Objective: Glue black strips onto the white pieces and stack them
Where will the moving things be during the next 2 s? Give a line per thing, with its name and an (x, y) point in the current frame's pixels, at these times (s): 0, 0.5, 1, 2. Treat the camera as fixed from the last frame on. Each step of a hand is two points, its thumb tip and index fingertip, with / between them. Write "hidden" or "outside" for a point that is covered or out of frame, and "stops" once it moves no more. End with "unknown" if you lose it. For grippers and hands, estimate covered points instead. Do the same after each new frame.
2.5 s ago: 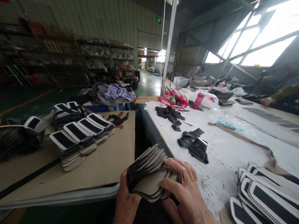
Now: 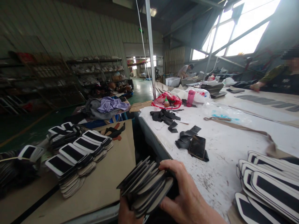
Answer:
thick stack of white pieces with black strips: (146, 187) (147, 187) (146, 186) (154, 185)
right hand: (163, 191)/(161, 167) (162, 189)/(158, 167) (160, 188)/(156, 173) (166, 190)/(167, 181)

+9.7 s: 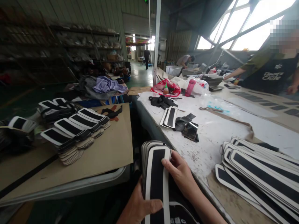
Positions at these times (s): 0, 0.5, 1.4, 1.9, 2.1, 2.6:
thick stack of white pieces with black strips: (156, 182) (146, 170) (140, 159) (137, 160) (136, 160) (132, 159)
left hand: (162, 199)/(156, 172) (151, 183)/(143, 167) (141, 170)/(135, 159) (134, 172)/(130, 160) (133, 172)/(129, 160) (131, 171)/(127, 160)
right hand: (162, 158)/(161, 152) (166, 163)/(163, 146) (159, 163)/(158, 143) (157, 163)/(152, 146) (157, 163)/(149, 147) (152, 164)/(142, 150)

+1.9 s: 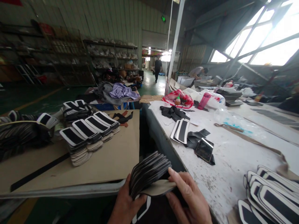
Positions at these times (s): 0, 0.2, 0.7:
right hand: (173, 191)/(170, 170) (173, 190)/(167, 171) (166, 190)/(159, 173)

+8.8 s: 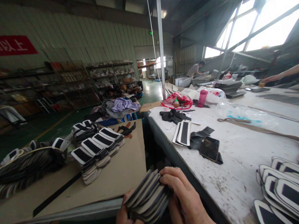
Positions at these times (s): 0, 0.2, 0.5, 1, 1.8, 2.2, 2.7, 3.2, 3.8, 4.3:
thick stack of white pieces with black strips: (149, 197) (148, 196) (149, 196) (150, 198) (148, 206) (152, 219) (143, 218) outside outside outside
right hand: (171, 191)/(158, 183) (171, 191)/(159, 178) (170, 195)/(156, 180) (170, 194)/(158, 181) (171, 183)/(170, 161) (161, 208)/(155, 195) outside/(153, 200) outside/(141, 214) outside outside

